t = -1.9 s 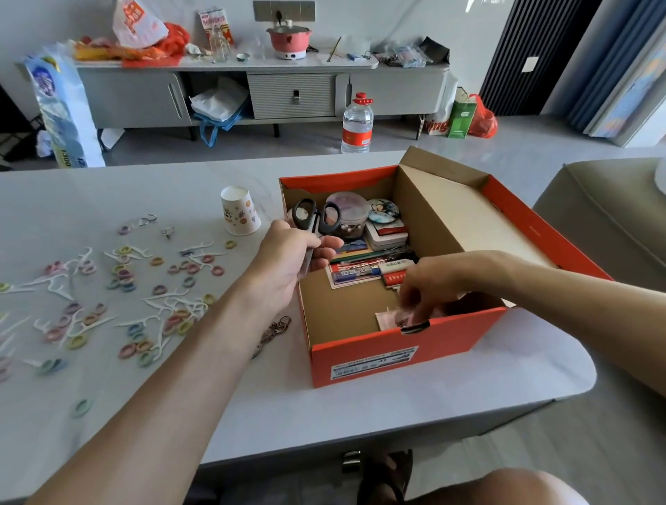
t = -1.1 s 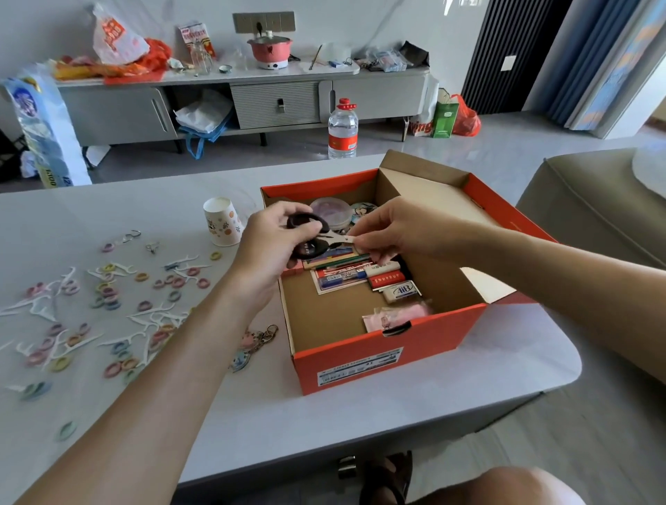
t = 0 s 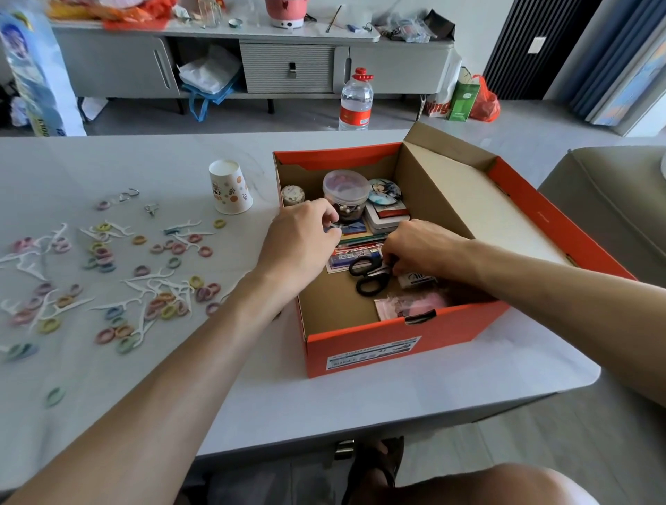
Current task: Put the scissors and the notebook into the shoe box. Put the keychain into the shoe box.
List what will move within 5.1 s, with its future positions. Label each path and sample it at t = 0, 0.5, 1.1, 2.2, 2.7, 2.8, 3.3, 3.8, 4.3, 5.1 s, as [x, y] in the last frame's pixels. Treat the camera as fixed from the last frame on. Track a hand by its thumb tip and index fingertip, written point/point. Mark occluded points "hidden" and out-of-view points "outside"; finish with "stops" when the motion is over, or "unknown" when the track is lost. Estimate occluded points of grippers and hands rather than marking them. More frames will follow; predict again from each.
bunch of colorful charm keychains: [261, 319] [261, 319] [261, 319] [220, 315] [224, 317] [227, 315] [217, 279] [201, 274] [190, 273] [167, 268]
clear acrylic keychain: [128, 195] [128, 195] [128, 195] [128, 195] [137, 194] [137, 195] hidden hidden hidden [75, 185]
clear acrylic keychain: [151, 209] [151, 209] [151, 209] [151, 209] [151, 209] [151, 209] [151, 209] hidden hidden [77, 211]
left hand: [335, 221]/[336, 212] [335, 219]/[336, 212] [185, 254]/[195, 252] [81, 223]/[64, 214] [139, 198]/[128, 194] [141, 201]/[121, 198] [154, 187]/[139, 184] [163, 213]/[143, 205] [167, 215]/[145, 208] [106, 210]/[100, 188]
right hand: [396, 270]/[387, 260] [393, 272]/[387, 266] [256, 277]/[251, 280] [217, 339]/[219, 322] [227, 314]/[232, 297] [230, 311]/[234, 299] [193, 279]/[205, 272] [184, 276]/[186, 252] [175, 264]/[181, 260] [161, 246]/[138, 253]

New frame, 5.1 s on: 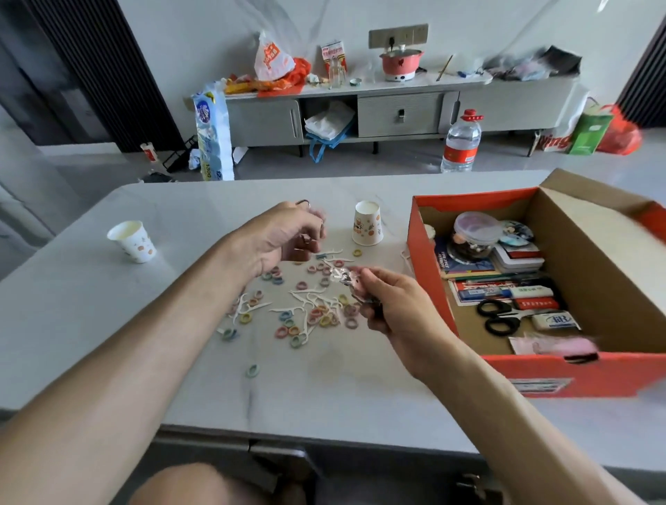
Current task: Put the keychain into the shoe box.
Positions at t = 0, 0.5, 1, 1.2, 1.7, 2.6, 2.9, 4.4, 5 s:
bunch of colorful charm keychains: [356, 286] [505, 265] [484, 260] [455, 288] [443, 296] [456, 297] stops
clear acrylic keychain: [308, 224] [466, 230] [437, 224] [422, 232] [416, 238] [526, 245] [527, 244] hidden hidden
clear acrylic keychain: [306, 242] [433, 255] hidden hidden hidden [486, 239] [480, 236] [478, 254] [502, 243]
left hand: [320, 241]/[323, 226] [498, 273]/[481, 271] [461, 242]/[439, 241] [447, 246]/[425, 243] [439, 253]/[421, 252] [516, 262]/[512, 254] [511, 252]/[505, 246] [476, 250]/[483, 252] [500, 231]/[493, 235]
right hand: [362, 270]/[347, 274] [476, 240]/[474, 256] [477, 262]/[482, 270] [447, 284]/[455, 285] [433, 286]/[451, 277] [522, 226]/[516, 230] [538, 247]/[526, 236] [540, 275]/[542, 278] [508, 242]/[525, 236]

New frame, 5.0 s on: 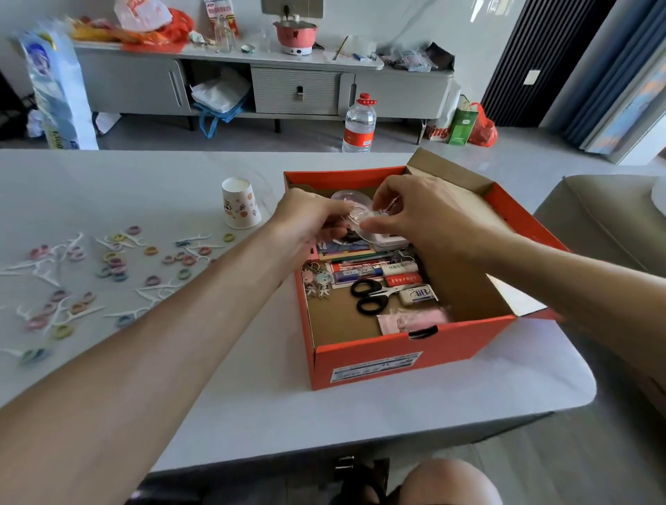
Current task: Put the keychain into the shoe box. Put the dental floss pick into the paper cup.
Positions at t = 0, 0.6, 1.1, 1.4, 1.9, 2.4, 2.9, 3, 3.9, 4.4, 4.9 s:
clear acrylic keychain: [362, 221] [378, 233] [376, 258] [375, 256] hidden hidden hidden hidden hidden hidden hidden
patterned paper cup: [240, 203] [240, 203] [240, 203] [240, 203] [240, 203] [232, 208] [106, 188] [51, 222] [69, 280] [72, 288] [86, 287]
white dental floss pick: [246, 295] [246, 295] [246, 295] [246, 295] [246, 295] [246, 295] [246, 295] [246, 295] [242, 293] [239, 291] [221, 284]
left hand: [355, 207]/[350, 212] [341, 210]/[337, 213] [299, 234]/[306, 231] [302, 232]/[306, 228] [166, 264]/[180, 256] [94, 253]/[103, 247] [76, 234]/[89, 243] [27, 258]/[66, 258] [88, 272]/[73, 256] [87, 286]/[76, 264] [98, 285]/[87, 265]
right hand: [359, 219]/[377, 212] [361, 242]/[382, 233] [371, 266]/[389, 262] [371, 259]/[388, 256] [260, 246]/[260, 242] [211, 201]/[221, 174] [94, 159]/[122, 178] [44, 204]/[57, 224] [198, 317]/[202, 303] [223, 298]/[242, 303] [186, 310]/[202, 311]

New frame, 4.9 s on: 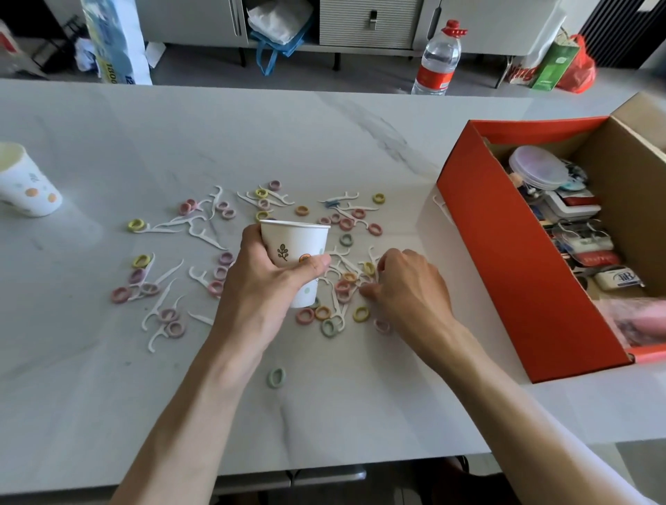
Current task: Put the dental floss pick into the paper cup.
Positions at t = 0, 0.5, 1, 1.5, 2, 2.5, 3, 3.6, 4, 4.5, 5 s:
patterned paper cup: [297, 258] [291, 258] [292, 245] [317, 248] [310, 250] [271, 239] [265, 231] [261, 232] [265, 232] stops
white dental floss pick: [405, 257] [395, 249] [382, 239] [328, 230] hidden hidden hidden hidden hidden hidden hidden
white dental floss pick: [357, 209] [357, 209] [357, 209] [357, 208] [357, 207] [358, 206] [355, 205] hidden hidden hidden [351, 180]
white dental floss pick: [341, 198] [341, 198] [341, 198] [341, 198] [341, 198] [341, 198] [341, 198] [340, 204] [348, 212] [350, 211] [352, 182]
left hand: [328, 260]/[291, 232] [322, 258]/[286, 231] [325, 264]/[287, 228] [326, 286]/[312, 222] [315, 290]/[308, 217] [310, 267]/[264, 210] [299, 256]/[251, 202] [296, 255]/[247, 202] [300, 255]/[253, 203] stops
right hand: [362, 282]/[384, 285] [393, 266]/[395, 270] [395, 230]/[396, 238] [349, 237]/[344, 241] [341, 224]/[337, 216] [375, 206]/[354, 191] [368, 205]/[353, 198] [358, 217]/[355, 206] [363, 214]/[369, 212] [361, 212]/[366, 212] [358, 186]/[366, 193]

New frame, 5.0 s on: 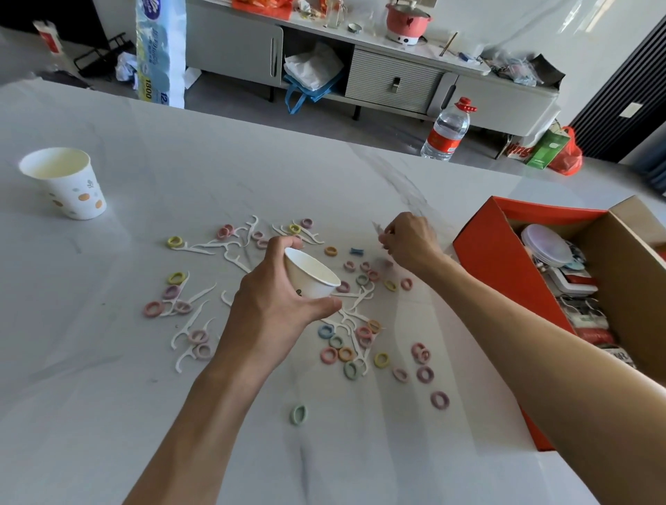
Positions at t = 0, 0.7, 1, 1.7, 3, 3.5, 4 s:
patterned paper cup: [310, 275] [354, 306] [360, 311] [305, 274] [313, 280] [310, 280] [323, 289]
white dental floss pick: [380, 230] [373, 310] hidden hidden hidden hidden hidden
white dental floss pick: hidden hidden hidden [356, 298] [348, 304] [368, 264] [350, 287]
left hand: [342, 304]/[308, 249] [372, 350]/[370, 274] [378, 353]/[380, 279] [334, 306]/[303, 246] [343, 310]/[311, 251] [337, 312]/[310, 253] [345, 325]/[332, 251]
right hand: [386, 238]/[392, 245] [370, 314]/[356, 303] [365, 313]/[361, 297] [358, 305]/[352, 287] [368, 307]/[365, 300] [372, 271]/[370, 261] [329, 295]/[317, 272]

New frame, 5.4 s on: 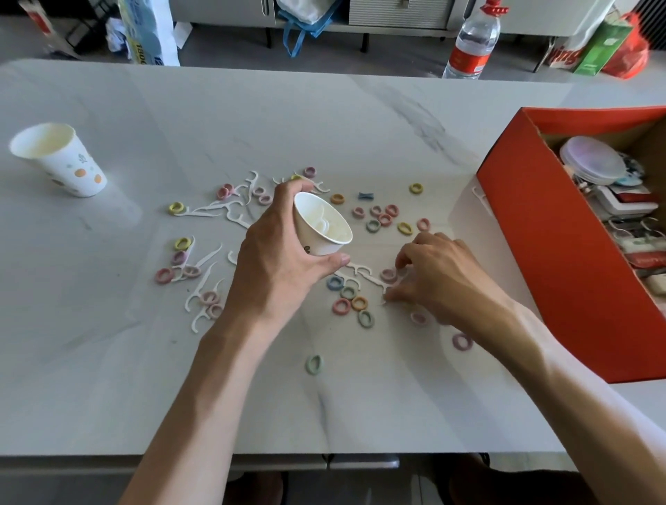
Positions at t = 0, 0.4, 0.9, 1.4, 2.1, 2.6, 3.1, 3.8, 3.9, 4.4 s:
patterned paper cup: [321, 225] [319, 226] [291, 219] [279, 219] [277, 223] [271, 225] [295, 241] [289, 238] [286, 233] [192, 213]
white dental floss pick: [375, 281] [374, 295] [351, 254] hidden hidden hidden [300, 243] [291, 232] hidden hidden
white dental floss pick: [358, 269] [358, 269] [358, 269] [320, 256] [320, 257] hidden hidden hidden hidden hidden
white dental floss pick: [347, 279] [347, 279] [347, 279] [347, 279] [347, 279] [347, 279] [347, 279] [347, 279] [347, 279] [317, 277]
left hand: [353, 259]/[314, 190] [351, 257]/[312, 192] [326, 247]/[283, 188] [315, 248]/[270, 188] [312, 250]/[268, 192] [308, 254]/[265, 198] [324, 277]/[304, 205] [319, 270]/[292, 196] [315, 267]/[282, 193] [239, 231]/[172, 182]
right hand: [381, 290]/[397, 266] [392, 293]/[400, 283] [365, 276]/[374, 264] [338, 258]/[349, 252] [354, 253]/[349, 250] [357, 234]/[352, 237] [308, 239]/[289, 242] [293, 240]/[276, 214] [301, 231]/[283, 206] [323, 275]/[327, 270]

